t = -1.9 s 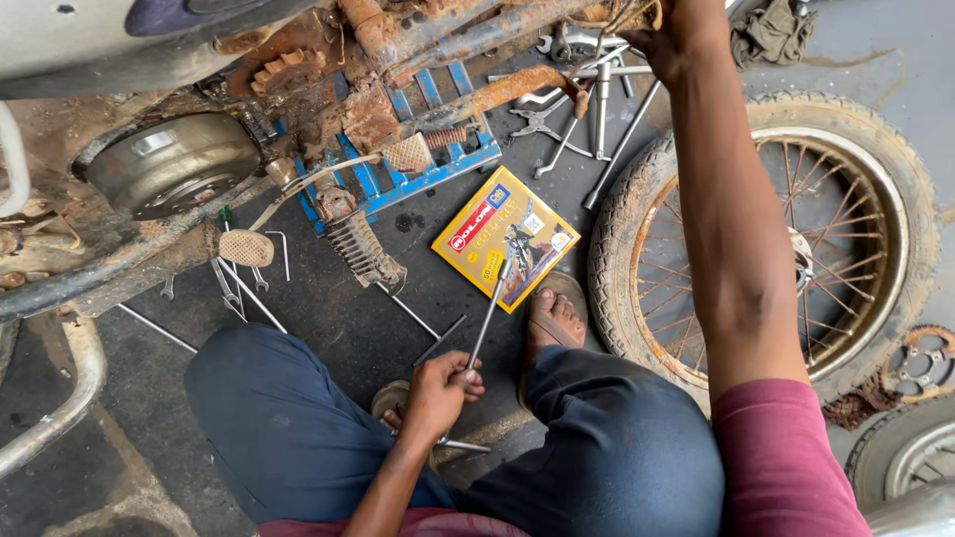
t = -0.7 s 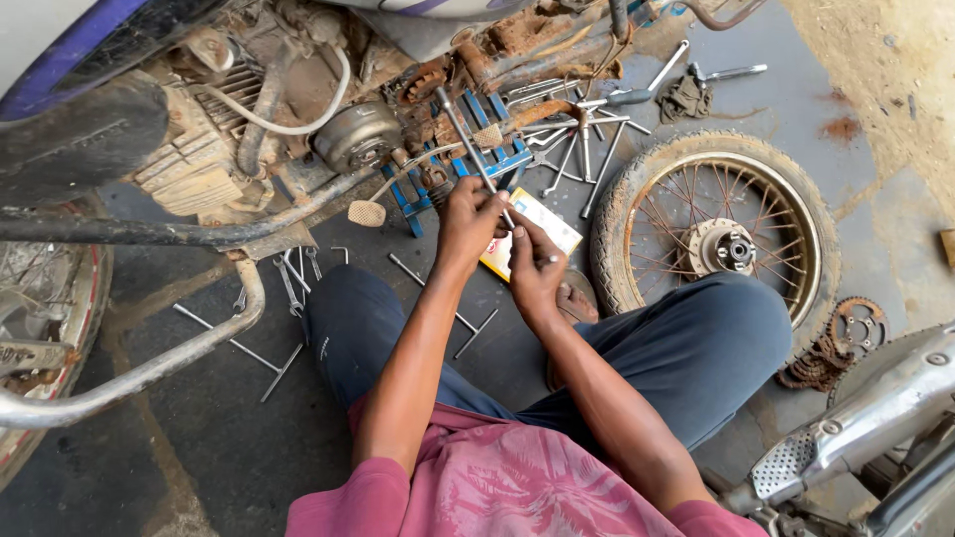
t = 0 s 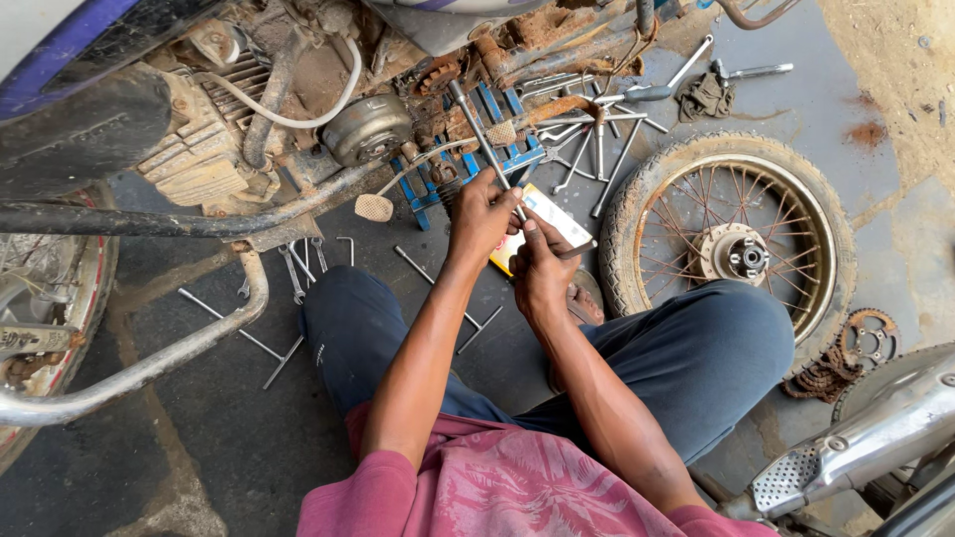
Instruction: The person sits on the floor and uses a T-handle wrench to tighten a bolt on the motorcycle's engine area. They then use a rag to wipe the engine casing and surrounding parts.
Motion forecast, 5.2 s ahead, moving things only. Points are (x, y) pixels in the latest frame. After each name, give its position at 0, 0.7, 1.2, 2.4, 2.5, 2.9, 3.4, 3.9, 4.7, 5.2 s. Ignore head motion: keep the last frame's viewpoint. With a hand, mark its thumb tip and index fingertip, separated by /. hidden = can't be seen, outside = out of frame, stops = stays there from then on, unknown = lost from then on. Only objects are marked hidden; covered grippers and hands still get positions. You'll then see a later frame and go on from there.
left hand: (519, 191)/(510, 172) (521, 191)/(514, 179) (522, 207)/(504, 177) (558, 218)/(552, 225) (559, 215)/(556, 227) (547, 211)/(549, 207) (542, 214)/(554, 244) (546, 207)/(551, 239) (540, 216)/(543, 248) (531, 242)/(540, 272)
right hand: (530, 223)/(522, 210) (533, 223)/(521, 211) (536, 222)/(518, 211) (590, 197)/(551, 183) (594, 200)/(552, 186) (620, 243)/(552, 186) (596, 202)/(548, 164) (862, 140)/(806, 132) (736, 147)/(706, 146) (464, 274)/(472, 259)

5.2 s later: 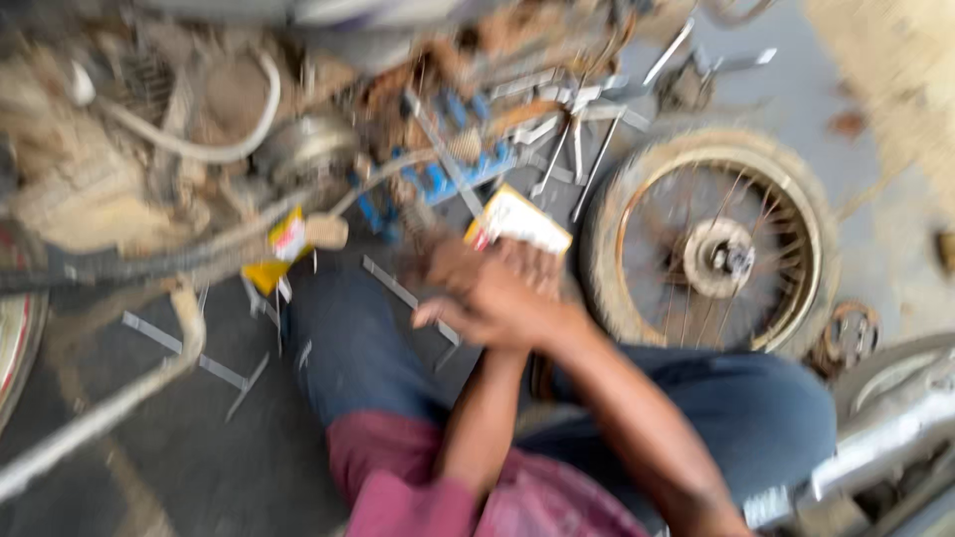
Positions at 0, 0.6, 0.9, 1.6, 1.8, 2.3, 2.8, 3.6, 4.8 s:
T-handle socket wrench: (455, 176) (468, 186) (471, 183) (453, 180) (453, 182) (454, 185) (459, 182) (462, 190) (453, 196)
left hand: (505, 255)/(516, 287) (513, 223)/(522, 264) (510, 225)/(522, 268) (527, 250)/(491, 249) (515, 243)/(487, 255) (510, 249)/(486, 254) (511, 238)/(509, 226) (503, 244)/(510, 240) (494, 262)/(510, 275)
right hand: (428, 304)/(438, 284) (806, 171)/(778, 153) unknown

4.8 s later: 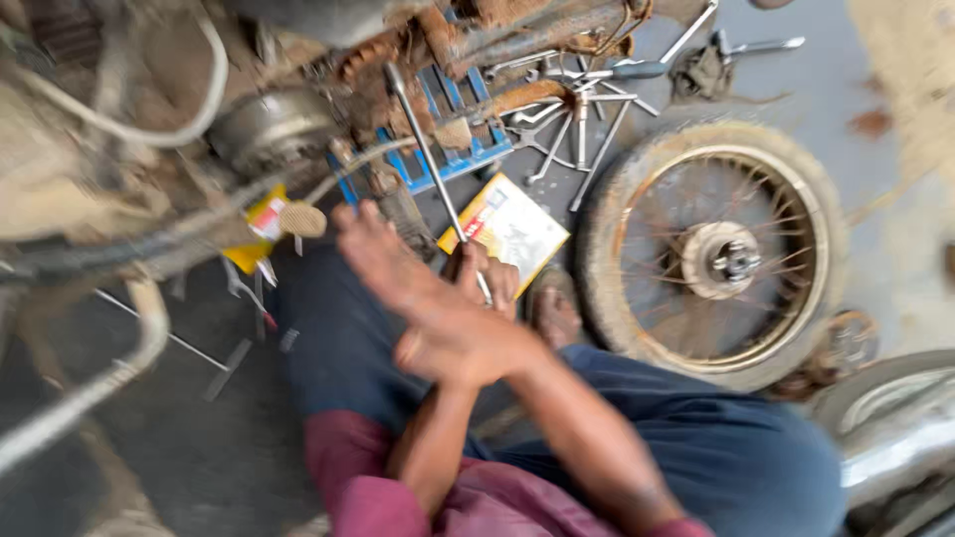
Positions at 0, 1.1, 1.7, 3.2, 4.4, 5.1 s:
left hand: (480, 255)/(496, 269) (516, 280)/(477, 274) (475, 278)/(473, 298) (516, 260)/(479, 219) (488, 275)/(462, 255) (515, 295)/(475, 295)
right hand: (473, 279)/(419, 240) (478, 245)/(490, 263) (476, 266)/(494, 289) (441, 169)/(417, 154) (440, 185)/(435, 194) (438, 208)/(429, 209)

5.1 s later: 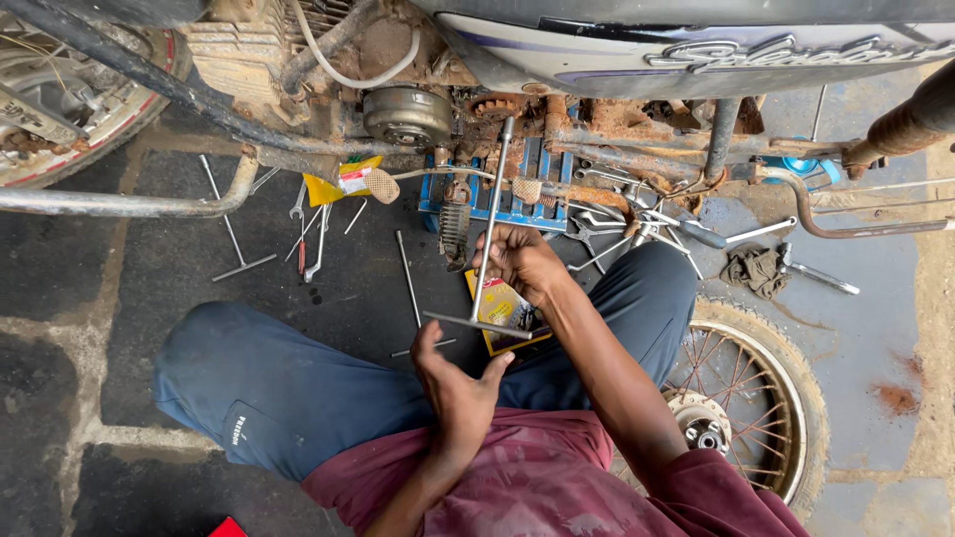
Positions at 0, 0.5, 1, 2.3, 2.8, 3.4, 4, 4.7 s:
T-handle socket wrench: (492, 218) (509, 221) (498, 221) (498, 221) (509, 220) (505, 223) (512, 223) (478, 272)
left hand: (505, 342)/(474, 325) (515, 344)/(502, 337) (485, 325)/(504, 338) (496, 340)/(511, 345) (483, 346)/(496, 353) (494, 363)/(505, 371) (453, 340)/(463, 342) (469, 172)/(475, 168)
right hand: (486, 245)/(479, 242) (504, 252)/(496, 249) (500, 260)/(491, 254) (510, 260)/(496, 249) (504, 248)/(494, 242) (512, 242)/(500, 235) (512, 229)/(506, 225) (479, 294)/(475, 286)

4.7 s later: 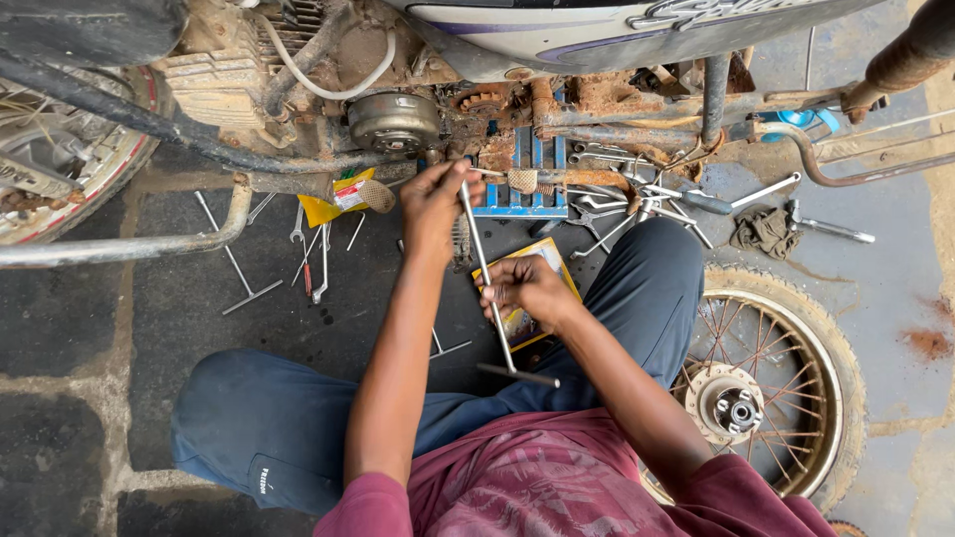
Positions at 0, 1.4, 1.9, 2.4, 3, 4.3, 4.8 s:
T-handle socket wrench: (483, 268) (645, 464) (524, 351) (473, 303) stops
left hand: (461, 170)/(466, 166) (614, 203)/(621, 199) (434, 273)/(443, 280) (392, 276)/(392, 266) (361, 286)/(357, 274) (350, 290)/(344, 278) (354, 290)/(346, 277)
right hand: (487, 291)/(482, 284) (660, 482)/(635, 473) (519, 339)/(526, 339) (511, 103)/(508, 108) (519, 66)/(511, 76) (525, 91)/(520, 105) (521, 93)/(517, 104)

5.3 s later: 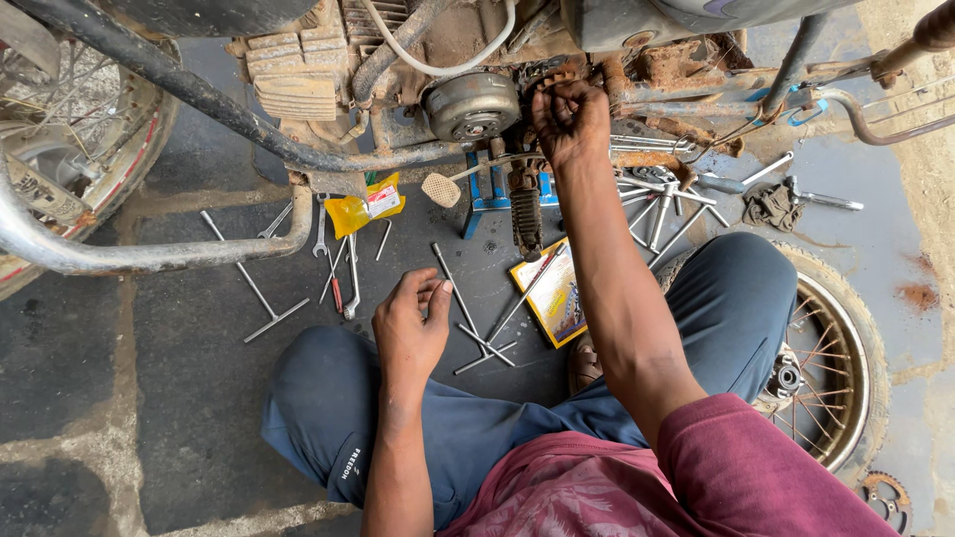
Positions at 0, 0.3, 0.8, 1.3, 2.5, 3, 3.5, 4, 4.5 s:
open-ended steel spanner: (321, 230) (321, 230) (321, 230) (321, 230) (321, 230) (321, 258) (321, 284) outside (462, 312)
left hand: (447, 282)/(435, 271) (498, 204)/(507, 171) (522, 143)/(544, 79) (521, 145)/(540, 85) (279, 339)/(268, 328) (310, 406)/(294, 391) (284, 371)/(275, 357) (334, 155)/(337, 157) (378, 236)/(377, 232)
right hand: (563, 79)/(568, 83) (557, 82)/(568, 78) (553, 75)/(582, 74) (547, 73)/(577, 79) (426, 317)/(425, 288) (314, 254)/(318, 249) (330, 302)/(326, 299) outside/(935, 179) (470, 336)/(471, 336)

